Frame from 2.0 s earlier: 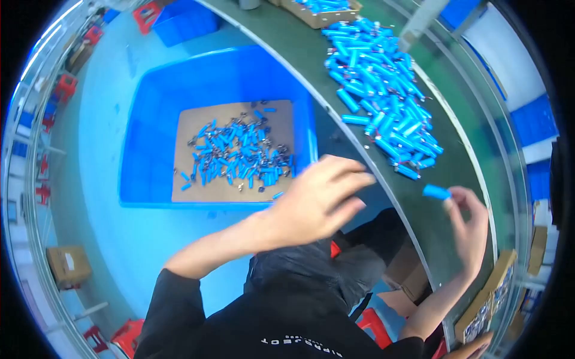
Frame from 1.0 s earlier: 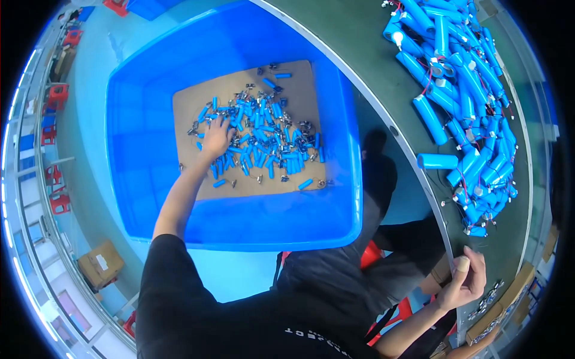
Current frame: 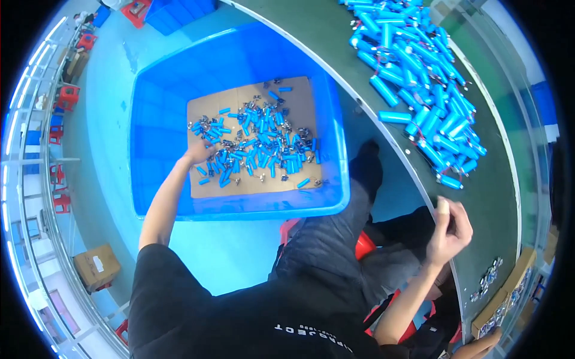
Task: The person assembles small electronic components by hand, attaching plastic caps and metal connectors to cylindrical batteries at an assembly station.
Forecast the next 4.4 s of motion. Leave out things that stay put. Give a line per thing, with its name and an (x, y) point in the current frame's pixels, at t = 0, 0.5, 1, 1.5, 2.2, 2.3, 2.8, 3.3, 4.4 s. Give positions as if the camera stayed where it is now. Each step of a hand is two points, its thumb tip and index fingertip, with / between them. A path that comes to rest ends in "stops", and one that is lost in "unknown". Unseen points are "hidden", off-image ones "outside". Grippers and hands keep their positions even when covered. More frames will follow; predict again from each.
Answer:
blue cylindrical battery with wire lead: hidden hidden hidden hidden hidden hidden (479, 143) (520, 159) (512, 178)
left hand: (215, 149)/(211, 147) (301, 143)/(299, 123) (447, 93)/(433, 68) (449, 180)/(479, 134) (428, 148)/(431, 79) (439, 141)/(440, 80) (449, 134)/(458, 84) (468, 156)/(478, 145) (522, 187)/(521, 183)
right hand: (443, 203)/(441, 199) (445, 175)/(434, 176) (474, 235)/(467, 229) (473, 230)/(465, 231) (452, 170)/(492, 139) (454, 148)/(485, 115) (476, 149)/(484, 122) (523, 164)/(513, 154) (511, 207)/(503, 214)

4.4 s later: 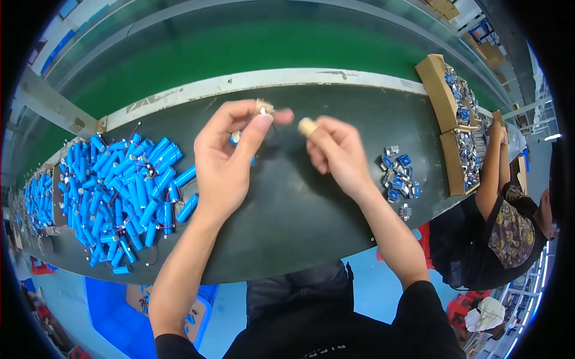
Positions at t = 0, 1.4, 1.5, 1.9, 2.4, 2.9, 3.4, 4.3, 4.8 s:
blue cylindrical battery with wire lead: (239, 142) (259, 163) (264, 162) (261, 155) (255, 153) (249, 148) (252, 153) (257, 162) (241, 148)
small blue circuit board: hidden hidden hidden hidden (346, 137) (320, 125) (281, 150) (290, 140) (280, 142)
heap of small blue circuit boards: (398, 177) (398, 177) (398, 177) (398, 177) (378, 143) (374, 137) stops
left hand: (265, 118)/(269, 104) (284, 149)/(283, 141) (285, 149)/(283, 142) (289, 140)/(287, 141) (281, 136)/(280, 139) (274, 132)/(272, 132) (268, 129)/(267, 131) (280, 149)/(278, 138) (264, 127)/(260, 123)
right hand: (307, 127)/(308, 147) (302, 148)/(296, 141) (303, 151)/(298, 142) (378, 220)/(410, 180) (384, 157)/(385, 133) (324, 138)/(329, 128) (298, 151)/(290, 142) (301, 135)/(293, 145) (293, 144)/(281, 127)

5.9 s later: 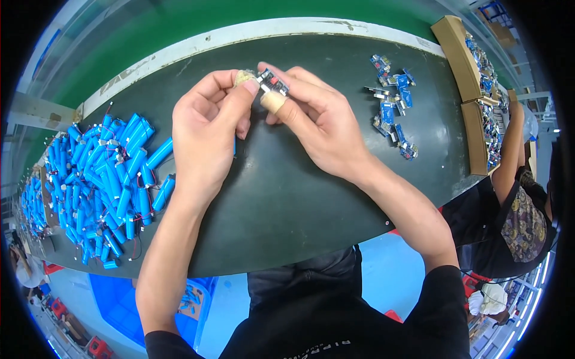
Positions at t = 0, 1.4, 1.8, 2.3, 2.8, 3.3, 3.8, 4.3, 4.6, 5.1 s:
blue cylindrical battery with wire lead: (235, 146) (234, 144) (226, 121) (231, 129) (230, 129) (231, 132) (228, 130) (229, 131) (231, 123) (225, 130)
small blue circuit board: (273, 83) (262, 82) (265, 80) (263, 86) (260, 85) (257, 85) (257, 88) (257, 89) (259, 83) (253, 86)
left hand: (253, 83)/(256, 83) (251, 91)/(259, 92) (261, 96)/(252, 87) (259, 101)/(249, 91) (256, 102)/(248, 92) (253, 98)/(249, 88) (253, 102)/(248, 91) (253, 101)/(248, 91) (254, 96)/(247, 85) (249, 100)/(242, 89)

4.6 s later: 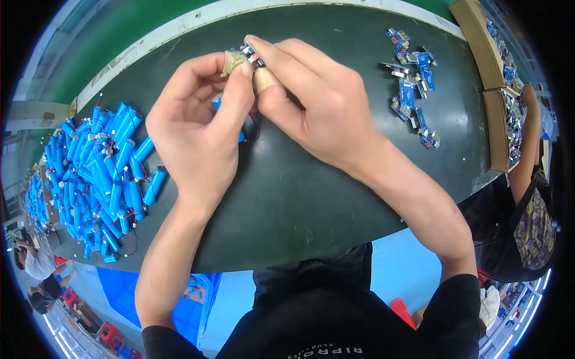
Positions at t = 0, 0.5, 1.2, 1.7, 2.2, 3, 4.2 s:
blue cylindrical battery with wire lead: (221, 106) (214, 114) (214, 119) (218, 111) (221, 113) (221, 128) (227, 126)
small blue circuit board: (253, 57) (247, 61) (247, 70) (249, 64) (250, 61) (247, 71) (259, 73)
left hand: (246, 73)/(238, 61) (241, 78)/(232, 66) (244, 84)/(239, 72) (243, 83)/(235, 66) (247, 84)/(238, 68) (249, 94)/(234, 76) (252, 98)/(235, 85)
right hand: (263, 85)/(248, 46) (262, 87)/(244, 45) (262, 98)/(242, 53) (267, 90)/(246, 47) (268, 86)/(245, 44) (268, 94)/(241, 53) (282, 91)/(249, 47)

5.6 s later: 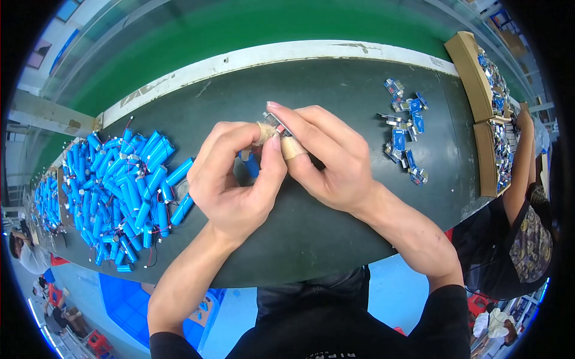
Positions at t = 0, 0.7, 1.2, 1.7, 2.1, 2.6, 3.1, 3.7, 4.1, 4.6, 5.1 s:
blue cylindrical battery with wire lead: (252, 166) (253, 165) (258, 158) (264, 145) (358, 95) stops
small blue circuit board: (278, 125) (277, 120) (278, 118) (289, 108) (365, 60) stops
blue cylindrical battery with wire lead: hidden hidden hidden hidden hidden hidden hidden (140, 255) (177, 288) (209, 289) (295, 308)
left hand: (274, 141)/(263, 132) (273, 139)/(265, 127) (277, 139)/(266, 128) (276, 131)/(265, 120) (276, 122)/(266, 112) (205, 104)/(200, 95) (169, 188)/(156, 171) (123, 232)/(100, 208) (147, 277)/(112, 256) (190, 292)/(162, 284) (284, 293)/(300, 218)
right hand: (290, 138)/(274, 106) (286, 138)/(274, 107) (291, 132)/(279, 104) (306, 121)/(292, 95) (377, 63)/(369, 49) (353, 197)/(350, 183) (355, 188)/(350, 176) (356, 187)/(348, 173) (231, 268)/(217, 237) (244, 265)/(231, 248) (314, 294)/(310, 281)

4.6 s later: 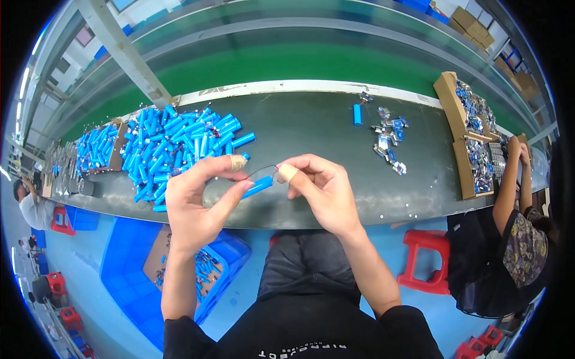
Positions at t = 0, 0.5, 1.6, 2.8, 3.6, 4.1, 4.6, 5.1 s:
blue cylindrical battery with wire lead: (257, 187) (309, 206) (306, 144) (287, 132) hidden hidden (289, 135) (290, 133)
small blue circuit board: hidden hidden (376, 131) (317, 119) (312, 119) stops
left hand: (243, 187)/(238, 163) (306, 183)/(318, 158) (327, 144)/(326, 139) (305, 119)/(305, 117) (306, 119)/(305, 119) stops
right hand: (284, 173)/(277, 168) (322, 183)/(321, 178) (363, 136)/(364, 130) (320, 121)/(308, 114) (313, 130)/(309, 112) stops

